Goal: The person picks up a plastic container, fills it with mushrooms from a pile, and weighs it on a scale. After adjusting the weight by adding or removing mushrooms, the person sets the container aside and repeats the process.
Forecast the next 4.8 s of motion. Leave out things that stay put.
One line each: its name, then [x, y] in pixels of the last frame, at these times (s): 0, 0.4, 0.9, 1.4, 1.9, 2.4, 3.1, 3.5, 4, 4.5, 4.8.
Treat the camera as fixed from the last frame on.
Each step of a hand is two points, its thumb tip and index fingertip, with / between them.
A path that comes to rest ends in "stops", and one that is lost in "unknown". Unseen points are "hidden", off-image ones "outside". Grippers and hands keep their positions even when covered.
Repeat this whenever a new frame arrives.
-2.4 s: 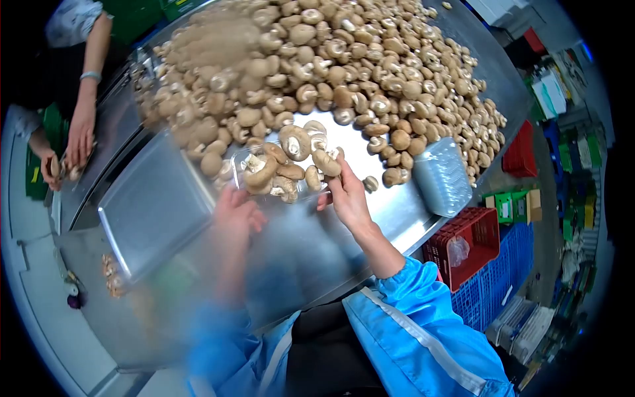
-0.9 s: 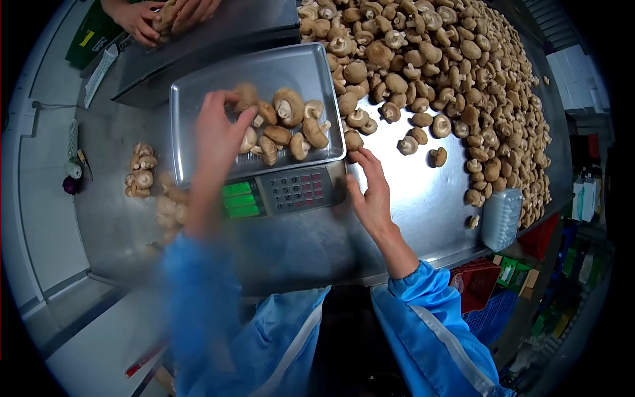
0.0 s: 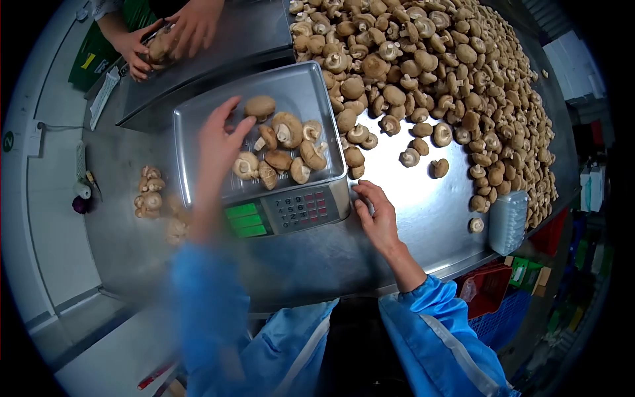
brown oval-capped mushroom: [260, 106] [244, 108] [253, 136] [249, 148] [249, 154] [247, 155] hidden hidden hidden hidden hidden
small brown mushroom: [356, 171] [356, 171] [356, 171] [359, 170] [292, 151] [291, 151] hidden hidden hidden hidden hidden
round brown mushroom: hidden hidden hidden hidden hidden hidden hidden hidden [402, 132] [407, 150] [432, 197]
left hand: [250, 119]/[241, 100] [244, 119]/[238, 98] [267, 155]/[242, 125] [243, 154]/[238, 138] [233, 160]/[235, 143] [170, 172]/[170, 146] [300, 162]/[298, 137] [397, 210]/[403, 181] [416, 167]/[409, 143] [419, 165]/[408, 140] [422, 200]/[423, 174]
right hand: [359, 203]/[357, 188] [368, 206]/[364, 194] [378, 201]/[378, 186] [360, 178]/[371, 154] [294, 166]/[291, 136] [404, 209]/[402, 197] [462, 211]/[469, 197] [469, 209]/[473, 198] [467, 207]/[470, 194] [456, 193]/[465, 178] [497, 200]/[512, 186]

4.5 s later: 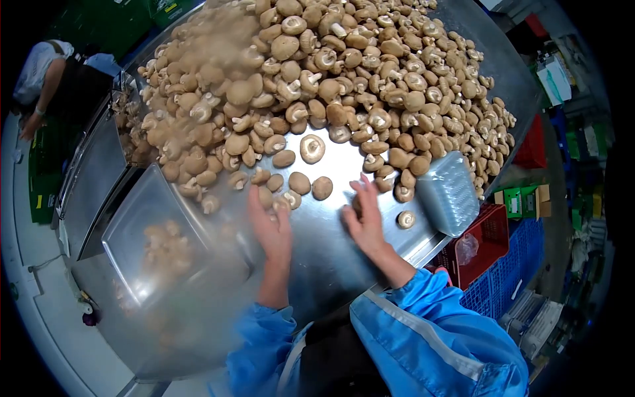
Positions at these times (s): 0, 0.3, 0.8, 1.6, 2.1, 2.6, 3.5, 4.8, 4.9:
clear plastic container: hidden hidden hidden hidden hidden [347, 254] [307, 252] [274, 171] [271, 175]
round brown mushroom: [264, 197] [306, 235] [305, 241] [305, 250] [305, 250] [305, 250] [305, 250] hidden hidden
left hand: [283, 205]/[261, 186] [296, 243]/[278, 222] [326, 263]/[324, 248] [313, 272]/[306, 254] [312, 274]/[310, 261] [335, 270]/[320, 232] [280, 277]/[279, 268] [247, 197]/[238, 182] [246, 206]/[238, 189]
right hand: [347, 208]/[351, 187] [403, 195]/[418, 168] [440, 211]/[473, 184] [441, 212]/[469, 179] [443, 209]/[467, 183] [378, 258]/[372, 244] [351, 253]/[341, 240] [312, 173]/[306, 157] [313, 179]/[306, 162]

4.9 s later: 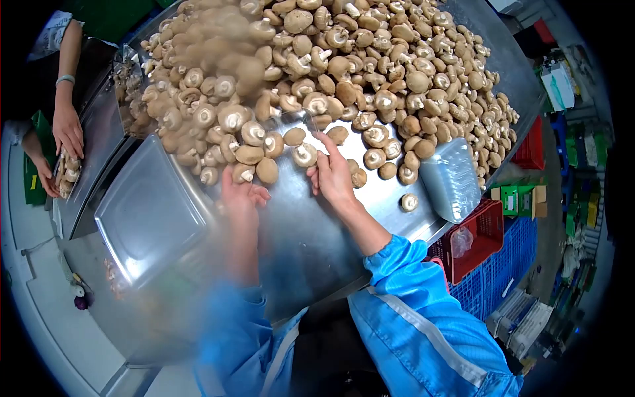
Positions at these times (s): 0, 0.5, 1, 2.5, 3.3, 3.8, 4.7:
clear plastic container: [275, 149] [195, 209] [176, 231] [157, 234] [156, 231] [162, 227] [164, 227]
white-stemmed brown mushroom: hidden hidden hidden hidden [222, 166] [193, 189] [163, 213]
left hand: [247, 179]/[239, 162] [176, 241]/[171, 227] [151, 261]/[150, 250] [150, 233]/[132, 219] [108, 261]/[100, 246] [158, 238]/[135, 220] [144, 243]/[129, 230]
right hand: [319, 154]/[312, 136] [241, 210]/[235, 189] [251, 164]/[239, 135] [167, 251]/[149, 224] [226, 177]/[212, 156] [196, 204]/[191, 183] [183, 212]/[177, 182]

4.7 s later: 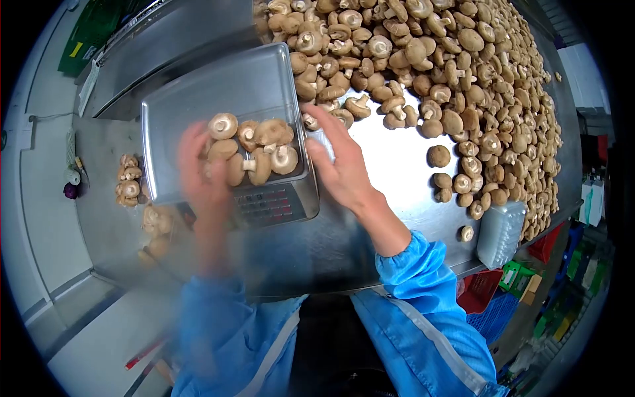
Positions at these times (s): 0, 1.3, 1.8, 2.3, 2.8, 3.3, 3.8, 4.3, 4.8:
broad brown mushroom: hidden [364, 99] [222, 150] [236, 148] hidden hidden hidden hidden hidden
left hand: [219, 157]/[208, 131] [206, 200]/[202, 185] [216, 217]/[212, 203] [228, 233]/[227, 222] [296, 251]/[298, 237] [365, 271]/[371, 261] [384, 279]/[390, 271] [372, 277]/[378, 267] [414, 279]/[414, 273]
right hand: [306, 144]/[310, 108] [366, 114]/[363, 88] [229, 169]/[221, 126] [355, 191]/[357, 169] [495, 246]/[515, 238] [490, 246]/[523, 237] [490, 246]/[520, 238] [498, 266]/[517, 261] [460, 295]/[460, 281]

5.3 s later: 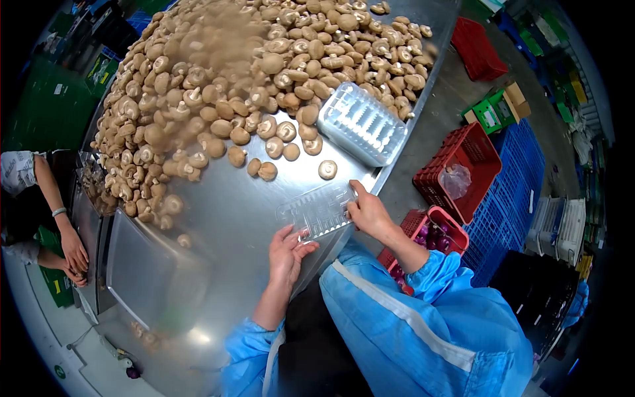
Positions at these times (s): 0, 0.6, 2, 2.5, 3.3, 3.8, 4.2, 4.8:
clear plastic container: [317, 210] [253, 130] [147, 271] [144, 278] [144, 278] [144, 278] [144, 278] [139, 282]
large flat brown mushroom: hidden hidden [169, 221] [169, 221] [156, 234] [134, 279] [142, 286] [138, 295]
round brown mushroom: hidden hidden hidden hidden hidden hidden [168, 213] [138, 269]
small tan mushroom: hidden hidden hidden [196, 233] [224, 205] stops
left hand: [294, 235]/[292, 226] [227, 148]/[231, 143] [154, 297]/[146, 288] [152, 309]/[142, 304] [140, 265]/[129, 253] [126, 295]/[116, 287] [132, 299]/[123, 294] [132, 297]/[123, 287]
right hand: [351, 206]/[352, 186] [287, 127]/[285, 124] [161, 256]/[155, 243] [172, 251]/[163, 239] [229, 210]/[223, 193] [183, 224]/[170, 205] [167, 226]/[162, 205] [142, 268]/[131, 252]

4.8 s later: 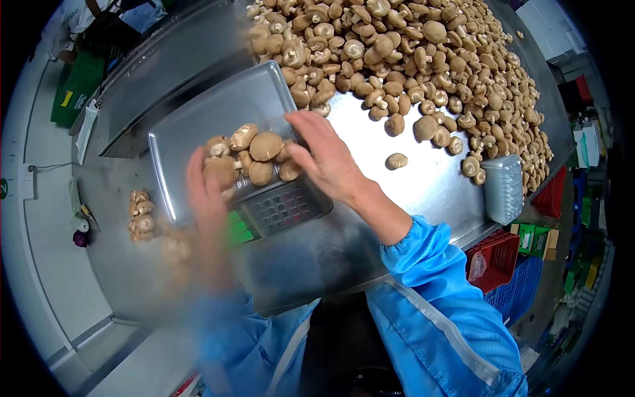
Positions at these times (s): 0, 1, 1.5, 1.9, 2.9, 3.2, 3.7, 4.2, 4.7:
left hand: [209, 171]/[201, 149] [553, 308]/[562, 276] [552, 341]/[557, 323] [544, 351]/[550, 336] [540, 350]/[544, 339] [538, 350]/[540, 342] [532, 353]/[535, 346] [527, 357]/[531, 350] [524, 361]/[528, 355]
right hand: [290, 150]/[290, 119] [433, 242]/[434, 236] [432, 241]/[432, 239] [432, 241]/[432, 240] [431, 241]/[430, 241] [432, 240]/[431, 241] [432, 240]/[431, 240] [427, 237]/[426, 235] [426, 237]/[425, 235]

